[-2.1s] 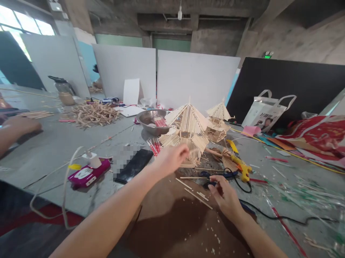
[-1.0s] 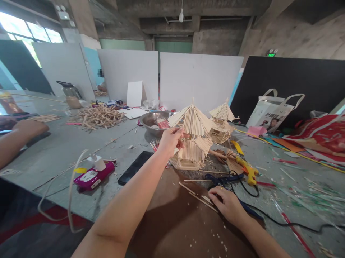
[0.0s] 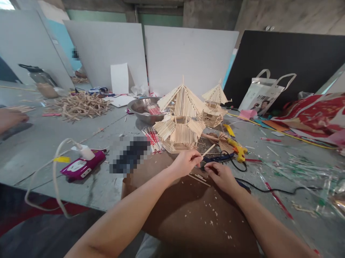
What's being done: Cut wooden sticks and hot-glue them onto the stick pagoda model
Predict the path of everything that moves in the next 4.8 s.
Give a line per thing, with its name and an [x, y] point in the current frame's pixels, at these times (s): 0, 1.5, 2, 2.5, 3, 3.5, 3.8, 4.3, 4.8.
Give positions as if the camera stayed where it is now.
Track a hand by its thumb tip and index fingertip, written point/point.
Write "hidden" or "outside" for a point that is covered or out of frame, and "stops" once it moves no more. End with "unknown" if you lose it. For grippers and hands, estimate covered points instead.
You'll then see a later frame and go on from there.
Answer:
short wooden stick: [206, 153] [196, 152] [199, 149] [201, 154] [202, 153] [178, 136] [171, 118] [172, 115] [173, 114]
blue long-handled cutters: [217, 167] [224, 159] [239, 154] [240, 162] [225, 158] [221, 162] [220, 164] stops
left hand: [202, 158]/[202, 164] [195, 158]/[193, 160] [199, 158]/[199, 160] [203, 162]/[200, 163] [199, 159]/[199, 161] [183, 140]/[181, 144] [174, 124]/[173, 127] [175, 113]/[175, 119] [177, 110]/[177, 116]
right hand: [207, 170]/[204, 171] [225, 163]/[225, 159] [231, 161]/[232, 159] [230, 166]/[226, 160] [222, 162]/[223, 150] [219, 165]/[218, 152] [218, 166]/[218, 153] stops

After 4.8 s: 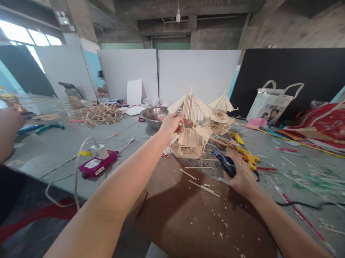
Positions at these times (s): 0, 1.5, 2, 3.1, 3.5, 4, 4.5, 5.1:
short wooden stick: [182, 117] [182, 117] [182, 118] [179, 121] [202, 151] [208, 156] [210, 157] [209, 162]
left hand: [185, 113]/[186, 118] [185, 114]/[186, 117] [186, 114]/[185, 118] [182, 120]/[182, 123] [207, 151]/[204, 153] [212, 159]/[210, 163] [210, 157]/[206, 159] [210, 166]/[203, 172]

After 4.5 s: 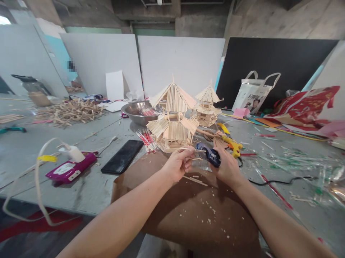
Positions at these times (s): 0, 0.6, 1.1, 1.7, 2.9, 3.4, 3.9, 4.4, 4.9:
short wooden stick: [194, 150] [194, 155] [195, 156] [196, 156] [196, 157] [196, 156] [195, 152] [198, 155] [197, 158]
blue long-handled cutters: [211, 156] [212, 156] [212, 156] [212, 156] [211, 156] [212, 157] [207, 158] [208, 160] [208, 161]
left hand: [194, 150]/[191, 153] [195, 159]/[189, 166] unknown
right hand: [212, 162]/[211, 152] [212, 162]/[211, 152] [211, 163]/[210, 153] [211, 163]/[210, 153] [210, 164]/[209, 153] [212, 164]/[210, 156] [209, 166]/[208, 159] [209, 168]/[206, 156] [209, 170]/[206, 158]

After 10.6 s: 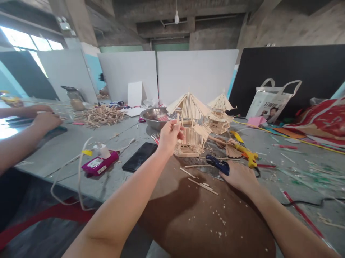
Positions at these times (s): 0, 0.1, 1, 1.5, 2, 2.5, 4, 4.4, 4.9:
short wooden stick: [178, 122] [176, 119] [180, 114] [181, 115] [181, 114] hidden [203, 149] stops
blue long-handled cutters: [220, 165] [221, 165] [219, 167] [219, 168] [218, 168] [218, 166] [223, 178] stops
yellow hot glue gun: [248, 155] [248, 155] [248, 155] [248, 155] [248, 155] [248, 155] [264, 143] [248, 144] [230, 158]
left hand: [181, 124]/[180, 122] [178, 118]/[179, 121] [184, 109]/[184, 115] stops
right hand: [222, 171]/[228, 168] [222, 172]/[227, 169] [221, 174]/[225, 170] [219, 175]/[226, 170] [219, 175]/[225, 170] [215, 172]/[225, 168] [261, 149]/[262, 152] [241, 154]/[241, 154] [226, 168]/[227, 163]

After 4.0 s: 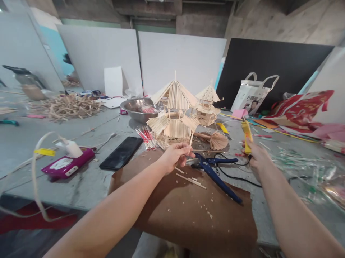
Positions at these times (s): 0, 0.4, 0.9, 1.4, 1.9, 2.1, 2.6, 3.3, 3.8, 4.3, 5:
yellow hot glue gun: [247, 134] [236, 136] [219, 150] [217, 151] [216, 152] [216, 151] [218, 150] [220, 148] [220, 147] [224, 145] [227, 142]
right hand: [244, 140]/[245, 143] [227, 146]/[227, 146] [213, 160]/[214, 155] [210, 163]/[211, 155] [211, 163]/[209, 156] [211, 162]/[210, 155] [212, 159]/[212, 152] [213, 157]/[213, 149] [213, 157]/[212, 148] [215, 154]/[216, 149] [218, 150]/[219, 147]

